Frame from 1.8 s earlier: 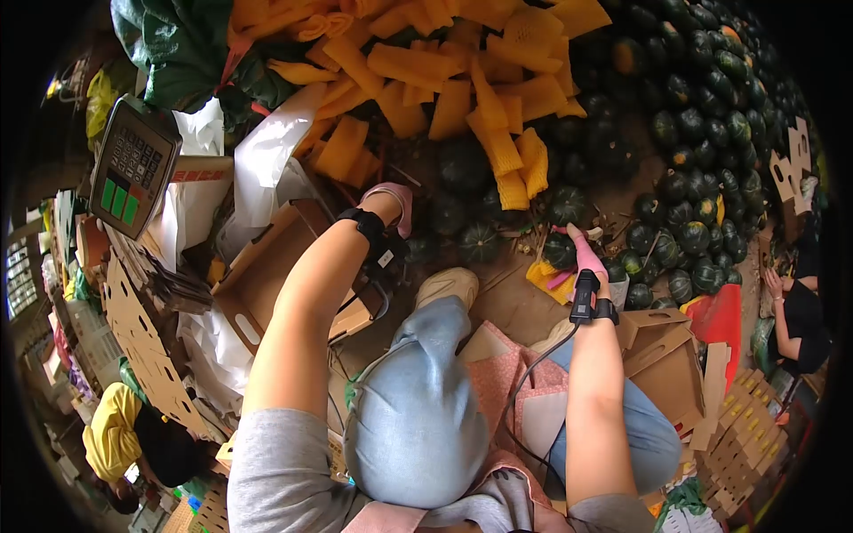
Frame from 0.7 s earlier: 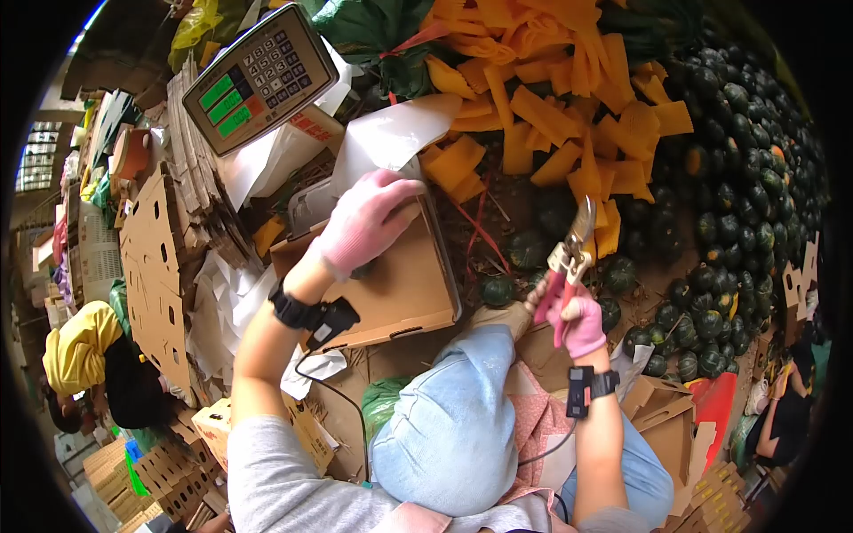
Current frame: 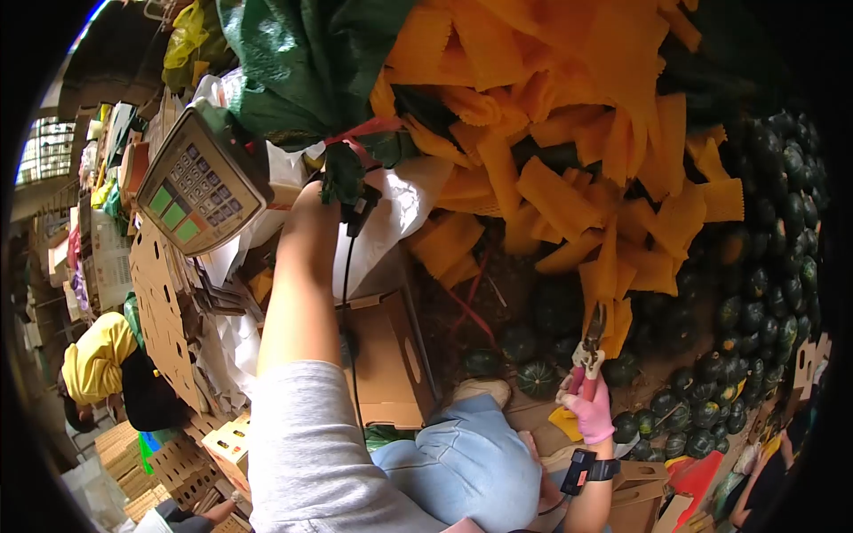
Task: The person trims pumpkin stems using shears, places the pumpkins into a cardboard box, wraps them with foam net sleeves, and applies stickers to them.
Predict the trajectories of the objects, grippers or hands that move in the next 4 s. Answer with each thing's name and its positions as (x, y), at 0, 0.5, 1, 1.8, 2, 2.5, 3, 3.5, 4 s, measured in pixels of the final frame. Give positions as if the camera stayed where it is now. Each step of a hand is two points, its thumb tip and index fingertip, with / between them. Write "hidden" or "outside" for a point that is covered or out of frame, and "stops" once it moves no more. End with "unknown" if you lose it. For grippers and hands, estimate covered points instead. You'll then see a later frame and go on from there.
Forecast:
pruning shears with red handles: (589, 357) (582, 387) (463, 415) (563, 356) (588, 365) (605, 379) (598, 385) (548, 390) (462, 441)
dark green pumpkin: hidden (328, 219) (359, 380) (375, 364) (382, 359) stops
small green pumpkin with yellow patch: hidden hidden hidden hidden hidden hidden hidden (327, 238) (394, 379)
translucent white paper sheet: (389, 211) (389, 211) (389, 211) (389, 211) (389, 211) (389, 211) (389, 211) (391, 251) (429, 280)
left hand: (343, 156)/(339, 155) (330, 195)/(340, 187) (316, 363)/(366, 350) (367, 361)/(379, 336) (355, 335)/(351, 324) (361, 138)/(352, 127) (368, 160)/(354, 131) (292, 222)/(330, 218) (325, 366)/(414, 374)
right hand: (563, 396)/(573, 367) (554, 420)/(594, 369) (484, 434)/(510, 404) (532, 381)/(552, 366) (559, 384)/(575, 368) (581, 400)/(597, 377) (577, 403)/(592, 382) (531, 420)/(561, 381) (475, 449)/(506, 428)

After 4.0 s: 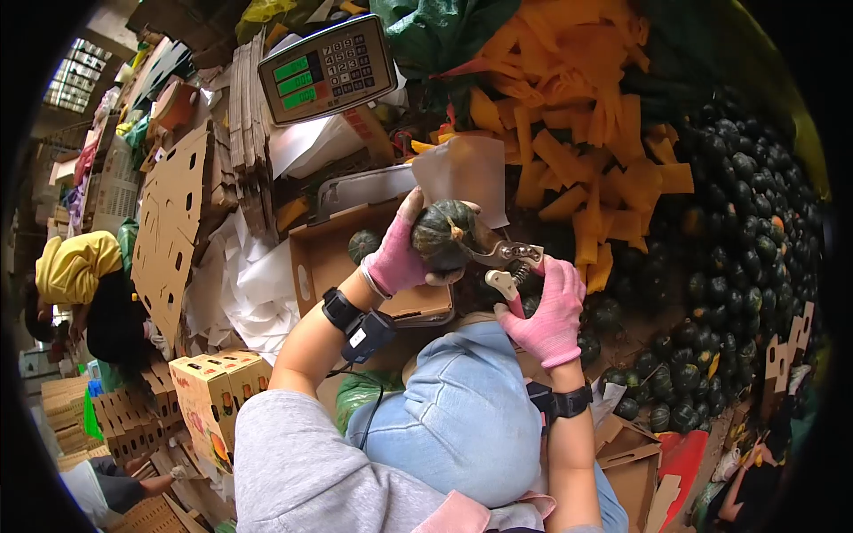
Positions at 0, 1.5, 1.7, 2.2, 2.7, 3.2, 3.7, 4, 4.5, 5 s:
pruning shears with red handles: (510, 263) (616, 331) (621, 353) (579, 293) (530, 290) (550, 299) (603, 314) (611, 313) (621, 327) (633, 342)
small green pumpkin with yellow patch: (445, 236) hidden hidden (371, 245) stops
large dark green pumpkin: hidden hidden hidden (426, 115) (454, 249) (482, 278) (529, 269) (419, 279) stops
left hand: (416, 181)/(477, 204) (428, 128)/(426, 123) (420, 133)/(416, 128) (426, 121)/(421, 101) (414, 206)/(484, 220) (448, 278)/(507, 273) (533, 297)/(545, 257) (425, 289)/(407, 250) (283, 264)/(265, 225) (421, 137)/(418, 137)
right hand: (510, 303)/(541, 261) (603, 345)/(606, 338) (607, 360)/(610, 358) (564, 321)/(583, 295) (537, 324)/(571, 281) (568, 336)/(582, 292) (585, 338)/(592, 335) (591, 332)/(596, 329) (599, 346)/(611, 340) (612, 361)/(622, 351)

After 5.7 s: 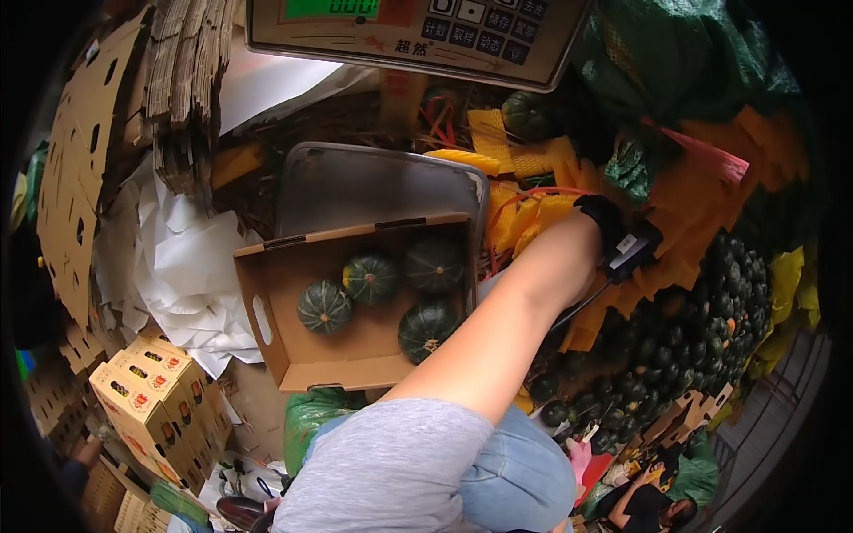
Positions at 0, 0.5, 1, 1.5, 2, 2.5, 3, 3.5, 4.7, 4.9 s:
pruning shears with red handles: (588, 436) (582, 420) (580, 408) (569, 392) (577, 405) (573, 401) (583, 412) (583, 413) (573, 381) (571, 377)
light green pumpkin: hidden hidden hidden (323, 369) (413, 302) (358, 288) (374, 276) stops
small dark green pumpkin: hidden hidden hidden hidden hidden hidden hidden hidden (513, 175) (413, 304)
left hand: (641, 224)/(639, 195) (505, 102)/(514, 79) (478, 96)/(497, 76) (286, 363)/(302, 312) (418, 309)/(414, 242) (334, 283)/(335, 253) (238, 242)/(232, 229) (297, 262)/(307, 226) (509, 202)/(526, 158) (413, 330)/(406, 241)
right hand: (570, 440)/(577, 431) (564, 430)/(566, 430) (566, 408)/(569, 414) (564, 386)/(559, 377) (567, 399)/(565, 391) (564, 395)/(560, 388) (576, 404)/(570, 400) (575, 405)/(570, 399) (556, 371)/(564, 383) (558, 367)/(555, 377)

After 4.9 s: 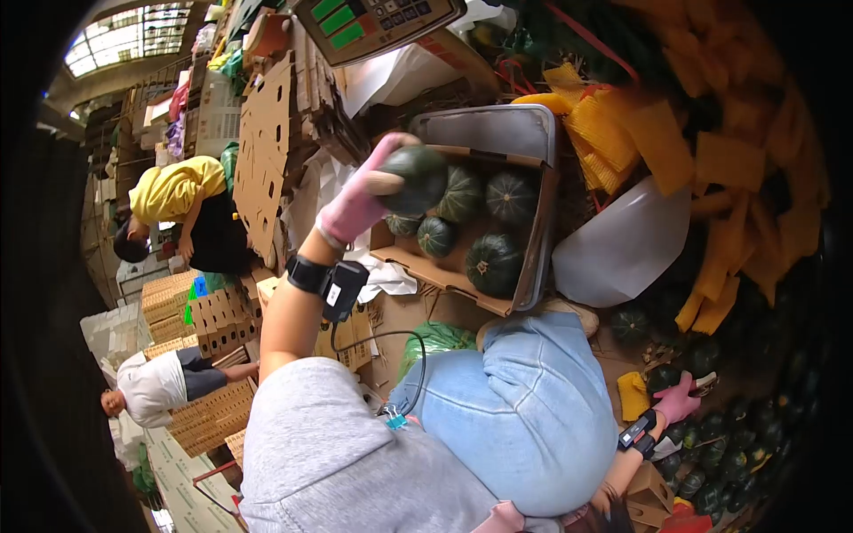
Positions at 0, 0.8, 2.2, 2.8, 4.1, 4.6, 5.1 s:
pruning shears with red handles: (698, 384) (675, 396) stops
open cardboard box: (464, 227) (464, 227) (475, 217) (453, 213) stops
small dark green pumpkin: (413, 179) (393, 173) (410, 175) stops
yellow foam net sleeve: hidden hidden hidden (426, 291) (396, 285) (369, 293) (450, 195)
left hand: (387, 180)/(419, 144) (408, 189)/(381, 159) (384, 188)/(383, 200) (408, 293)/(417, 280) (399, 286)/(400, 276) (366, 250)/(384, 261) (450, 161)/(460, 157)
right hand: (685, 366)/(685, 383) (692, 445)/(704, 456) (672, 156)/(686, 134) (468, 302)/(452, 296) (411, 281)/(418, 263) (399, 323)/(385, 301) (473, 183)/(483, 183)

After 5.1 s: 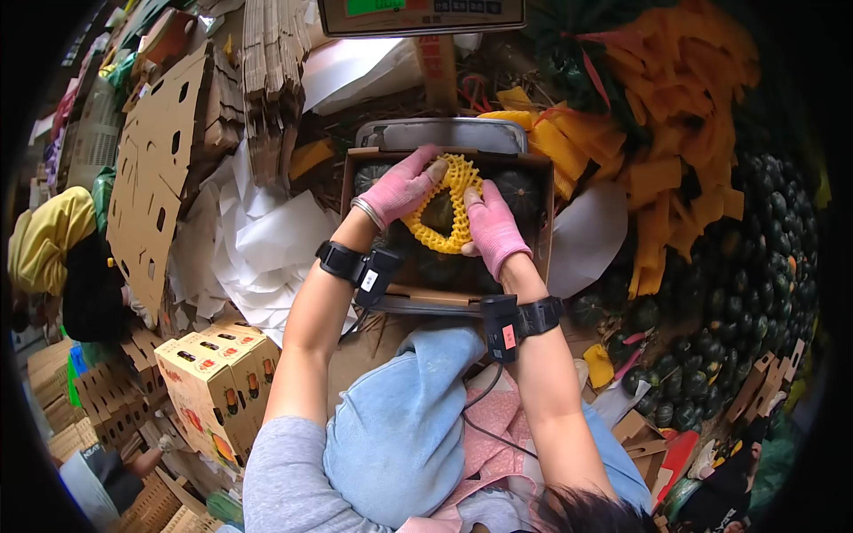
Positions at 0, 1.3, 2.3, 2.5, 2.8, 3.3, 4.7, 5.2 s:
small green pumpkin with yellow patch: (437, 266) (437, 266) (437, 266) (437, 266) (453, 261) (491, 172) stops
light green pumpkin: (441, 209) (427, 249) (454, 195) stops
yellow foam net sleeve: (444, 204) (425, 261) (454, 197) stops
yellow foam net sleeve: (648, 265) (648, 265) (648, 265) (652, 246) (647, 241) (575, 254) (524, 311) (488, 209)
left hand: (443, 168)/(442, 165) (396, 234)/(417, 211) (418, 232)/(436, 161) (443, 254)/(451, 201) (462, 278)/(464, 221) (566, 298)/(558, 264) (504, 332)/(511, 314) (469, 185)/(471, 192)
right hand: (468, 191)/(468, 192) (458, 253)/(463, 231) (502, 224)/(515, 186) (639, 264)/(667, 264) (648, 255)/(657, 254) (572, 287)/(575, 281) (522, 292)/(530, 285) (537, 184)/(523, 189)

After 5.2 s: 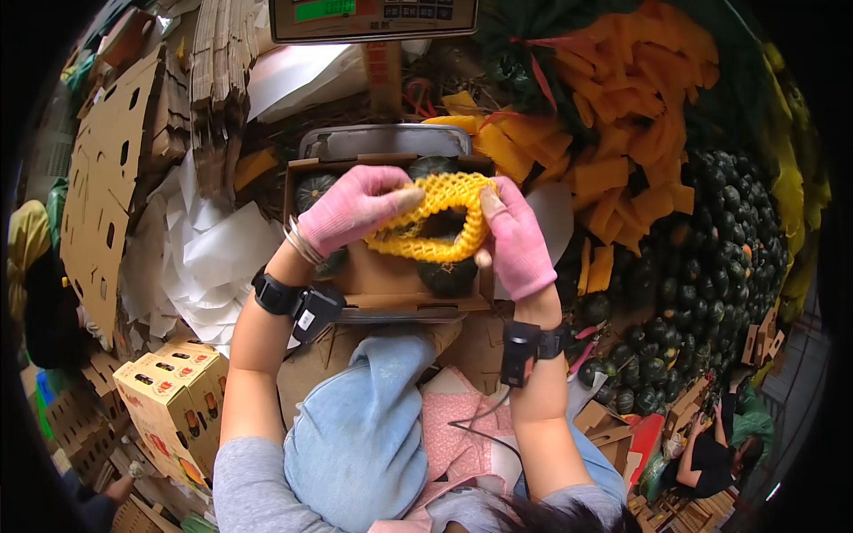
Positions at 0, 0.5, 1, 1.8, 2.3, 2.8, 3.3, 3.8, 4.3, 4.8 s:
small striped green pumpkin: (329, 261) (329, 261) (329, 261) (329, 261) (329, 261) (347, 247) (431, 269) (430, 259) stops
small green pumpkin with yellow patch: (433, 173) (433, 173) (373, 213) (387, 274) (384, 259) (380, 261) (380, 261) (380, 261) hidden hidden
yellow foam net sleeve: (432, 217) (380, 201) (371, 207) (388, 280) (391, 264) (381, 256) stops
yellow foam net sleeve: (585, 266) (585, 266) (585, 266) (585, 266) (585, 266) (588, 264) (587, 273) (486, 301) (482, 275) (441, 306)
left hand: (412, 194)/(414, 200) (356, 170)/(359, 176) (378, 210)/(368, 182) (370, 305)/(370, 232) (363, 286)/(358, 245) (350, 275)/(347, 215) (432, 305)/(446, 247) (470, 361)/(471, 320) (460, 299)/(459, 270) (437, 318)/(443, 292)
right hand: (481, 191)/(467, 196) (415, 176)/(416, 176) (394, 207)/(402, 190) (436, 285)/(436, 254) (418, 273)/(436, 223) (580, 277)/(597, 270) (577, 286)/(583, 293) (481, 333)/(473, 329) (477, 292)/(525, 270) (436, 309)/(456, 262)

